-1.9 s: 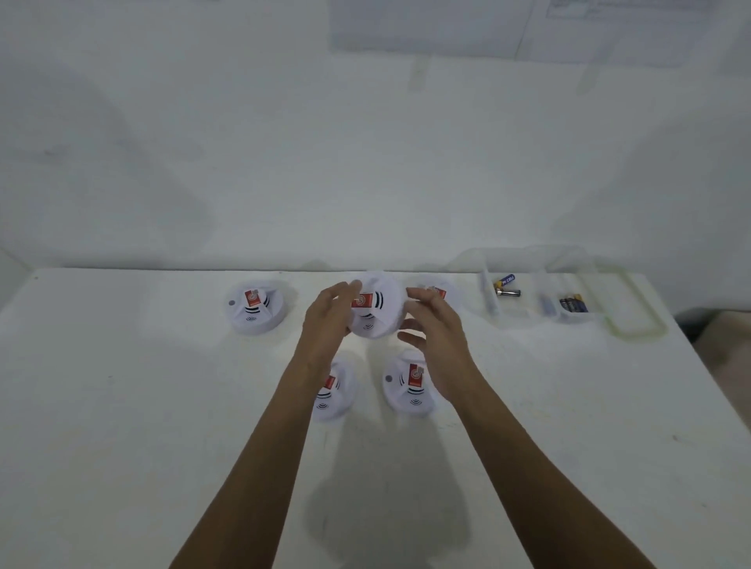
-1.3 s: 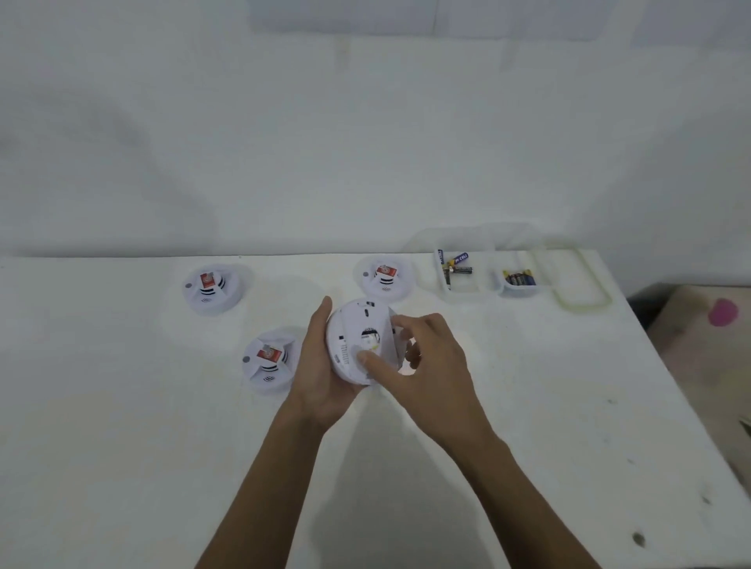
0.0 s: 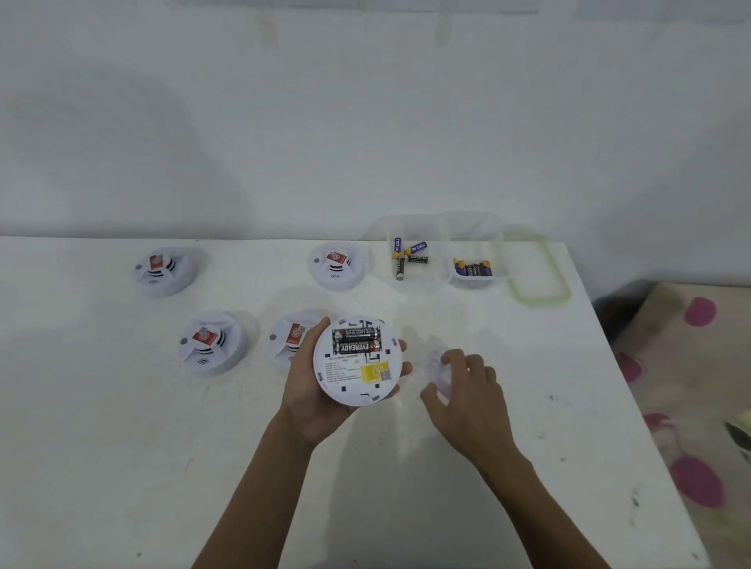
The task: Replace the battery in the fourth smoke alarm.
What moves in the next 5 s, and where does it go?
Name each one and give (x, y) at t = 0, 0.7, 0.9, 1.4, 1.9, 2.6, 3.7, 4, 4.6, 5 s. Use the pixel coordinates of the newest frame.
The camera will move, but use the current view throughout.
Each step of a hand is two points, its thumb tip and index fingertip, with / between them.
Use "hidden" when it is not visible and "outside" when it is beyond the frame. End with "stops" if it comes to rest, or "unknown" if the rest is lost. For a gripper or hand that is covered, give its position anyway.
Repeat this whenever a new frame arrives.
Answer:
white round smoke alarm: (358, 361) (378, 369) (381, 368) (374, 367) (351, 364) (338, 362) (334, 376) (332, 366) (341, 352) (331, 346)
white plastic mounting plate: (440, 371) (452, 391) stops
black AA battery: (357, 346) (377, 355) (381, 353) (371, 355) (347, 353) (371, 323) hidden hidden hidden hidden
black AA battery: (357, 333) (375, 342) (380, 341) (372, 342) (351, 341) (338, 337) (335, 353) (334, 336) (467, 260) hidden
left hand: (337, 323)/(389, 330) (356, 333)/(400, 332) (354, 332)/(397, 329) (345, 335)/(392, 331) (323, 329)/(369, 329) (306, 329)/(349, 327) (303, 337)/(337, 338) (311, 324)/(340, 328) (318, 318)/(364, 328) (316, 308)/(359, 321)
right hand: (430, 383)/(443, 363) (425, 358)/(428, 355) (398, 362)/(404, 353) (388, 348)/(394, 341) (358, 340)/(372, 337) (361, 329)/(361, 318) (319, 355)/(293, 338) (322, 340)/(321, 326) (462, 250)/(460, 244) (465, 265)/(471, 263)

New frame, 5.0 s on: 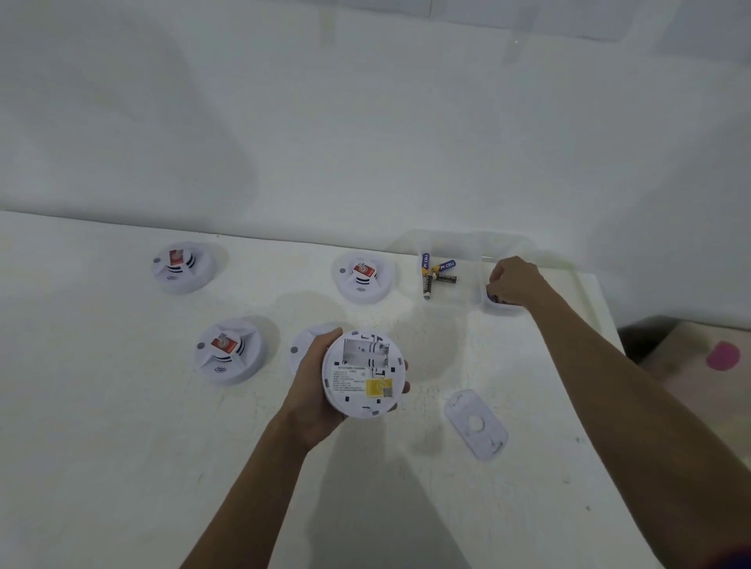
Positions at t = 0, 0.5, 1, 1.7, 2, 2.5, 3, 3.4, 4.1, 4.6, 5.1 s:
white round smoke alarm: (364, 373) (358, 368) (349, 366) (343, 367) (333, 366) (299, 368) (249, 370) (224, 369) (208, 376) (202, 371) (222, 367)
black AA battery: (427, 286) (427, 286) (427, 286) (430, 285) (448, 258) (305, 320) (240, 338) (215, 337) (207, 345) (198, 341) (216, 338)
black AA battery: (446, 279) (446, 279) hidden hidden hidden (355, 327) (303, 328) (264, 329) (243, 326) (222, 311) (236, 345)
left hand: (354, 333)/(392, 347) (347, 329)/(385, 339) (327, 331)/(373, 336) (321, 330)/(370, 338) (309, 327)/(362, 336) (277, 327)/(329, 332) (244, 330)/(253, 342) (218, 326)/(231, 339) (183, 333)/(227, 338) (188, 331)/(215, 336) (196, 328)/(229, 329)
right hand: (498, 292)/(502, 289) (457, 257)/(450, 249) (439, 273)/(440, 268) (427, 293)/(437, 287) (446, 259)/(449, 251) (321, 321)/(317, 311) (263, 343)/(253, 335) (238, 347)/(220, 330) (224, 348)/(213, 347) (220, 324)/(198, 295) (214, 337)/(216, 317)

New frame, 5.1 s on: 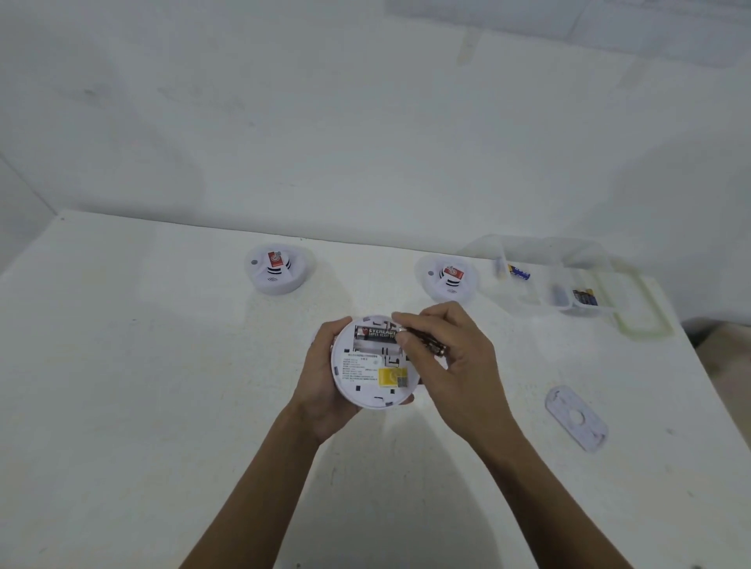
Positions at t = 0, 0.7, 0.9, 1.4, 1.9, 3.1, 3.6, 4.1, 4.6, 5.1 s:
white round smoke alarm: (375, 363) (373, 360) (376, 360) (371, 357) (389, 368) (450, 396) (407, 388) (381, 374) (370, 370) (362, 364)
white plastic mounting plate: (576, 418) (576, 418) (576, 418) (576, 418) (576, 418) (550, 381) (432, 378) (388, 370) (373, 365) (369, 362)
black AA battery: (375, 334) (374, 332) (378, 332) (375, 328) (392, 342) (450, 369) (393, 357) hidden hidden hidden
black AA battery: (425, 339) (394, 344) (379, 346) (374, 343) (390, 355) (450, 383) (393, 371) hidden hidden hidden
left hand: (344, 326)/(382, 326) (340, 323)/(379, 321) (340, 327)/(381, 324) (350, 331)/(385, 332) (365, 333)/(407, 333) (444, 360)/(481, 361) (378, 347)/(424, 355) (350, 341)/(393, 345) (333, 337)/(375, 337) (333, 339)/(370, 330)
right hand: (406, 332)/(393, 314) (415, 342)/(418, 336) (402, 348)/(406, 350) (391, 353)/(399, 347) (462, 354)/(452, 349) (540, 382)/(571, 396) (406, 395)/(435, 368) (359, 380)/(390, 345) (341, 366)/(372, 344) (372, 348)/(374, 345)

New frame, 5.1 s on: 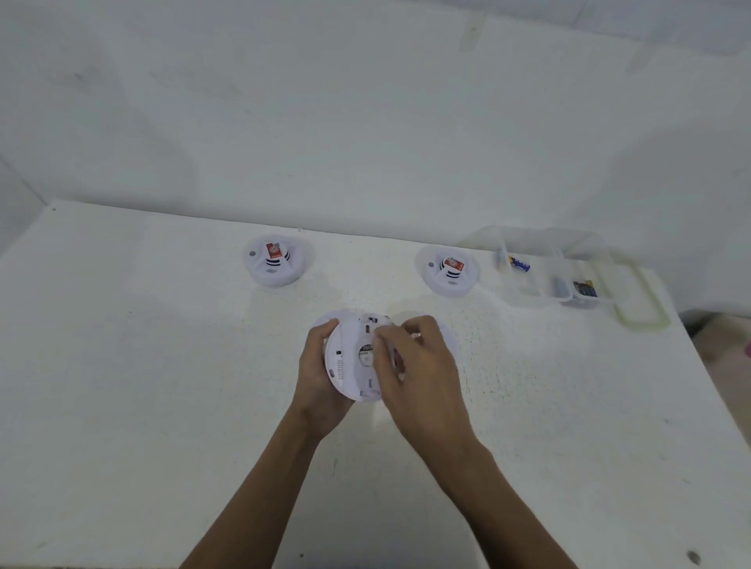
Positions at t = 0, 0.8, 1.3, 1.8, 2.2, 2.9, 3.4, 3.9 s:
white round smoke alarm: (364, 357) (394, 342) (391, 347) stops
left hand: (335, 331)/(372, 323) (359, 329)/(371, 308) (359, 343)/(367, 314) (354, 343)/(368, 316) stops
right hand: (375, 340)/(376, 337) (416, 331)/(414, 319) (421, 337)/(413, 314) (427, 344)/(414, 319) stops

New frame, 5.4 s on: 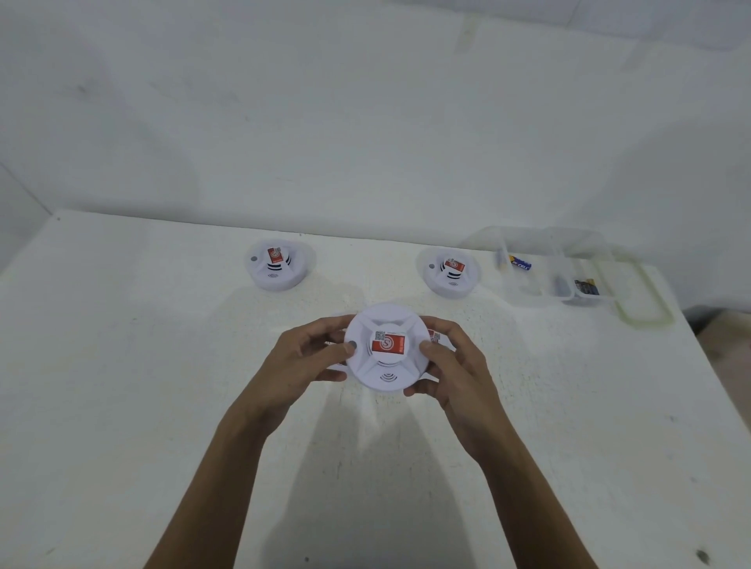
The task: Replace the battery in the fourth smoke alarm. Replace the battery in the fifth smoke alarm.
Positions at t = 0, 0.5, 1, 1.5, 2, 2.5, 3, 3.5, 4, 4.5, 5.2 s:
white round smoke alarm: (387, 346) (384, 330) (378, 274) stops
white round smoke alarm: (277, 264) (277, 264) (277, 264) (277, 264) (277, 264) (278, 262) (298, 259) (359, 293) (452, 334) (513, 361) (521, 365)
white plastic mounting plate: hidden hidden hidden hidden hidden hidden hidden (373, 288) (473, 332) (538, 361) (567, 368)
left hand: (351, 345)/(364, 319) (354, 329)/(361, 303) (350, 274)/(347, 261) (356, 261)/(354, 256) (341, 265)/(340, 256) (258, 255)/(247, 251) (279, 255)/(273, 251) (347, 254)/(388, 260) (424, 300)/(484, 304) (484, 328)/(557, 333) (490, 327)/(537, 328)
right hand: (423, 340)/(415, 323) (417, 324)/(412, 306) (403, 270)/(408, 267) (400, 267)/(398, 264) (384, 251)/(392, 241) (313, 266)/(314, 275) (324, 257)/(324, 252) (390, 290)/(381, 279) (443, 342)/(479, 307) (502, 375)/(542, 333) (552, 362)/(577, 358)

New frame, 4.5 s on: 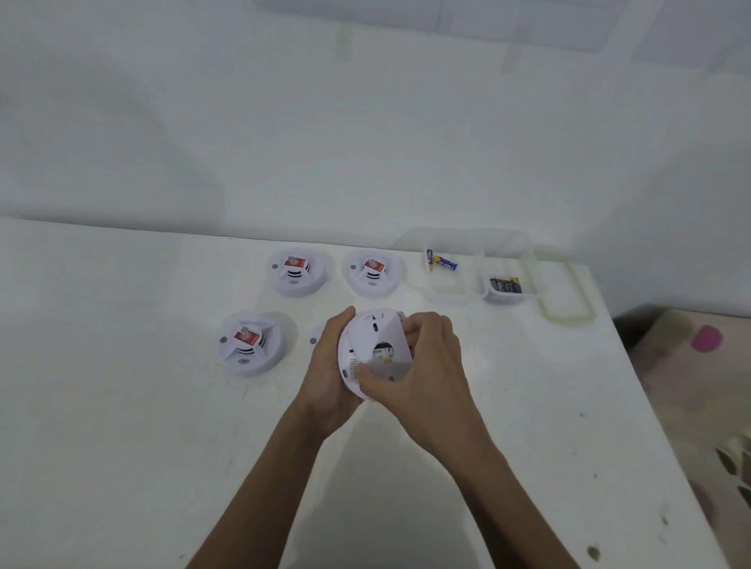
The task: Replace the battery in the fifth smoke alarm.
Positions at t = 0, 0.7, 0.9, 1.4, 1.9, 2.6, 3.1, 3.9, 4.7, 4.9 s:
white round smoke alarm: (374, 353) (401, 359) (387, 352) (385, 357) (392, 359) (393, 358) (396, 355) (393, 358) (393, 366) (400, 372)
white plastic mounting plate: (385, 351) (452, 363) (479, 349) (471, 370) (468, 387) (486, 395) (509, 406) stops
black AA battery: hidden hidden (388, 327) (386, 333) (393, 335) (395, 335) (398, 333) (394, 336) (396, 347) (407, 351)
left hand: (352, 321)/(392, 322) (369, 321)/(411, 321) (360, 321)/(407, 320) (377, 322)/(415, 325) (386, 324)/(426, 330) (367, 325)/(414, 323) (370, 322)/(419, 320) (364, 324)/(414, 322) (367, 331)/(403, 337) (388, 326)/(400, 333)
right hand: (354, 366)/(401, 324) (411, 353)/(434, 348) (439, 339)/(458, 360) (434, 375)/(461, 382) (437, 384)/(451, 378) (411, 347)/(415, 338) (411, 333)/(420, 331) (409, 334)/(422, 336) (395, 344)/(382, 338) (395, 351)/(378, 344)

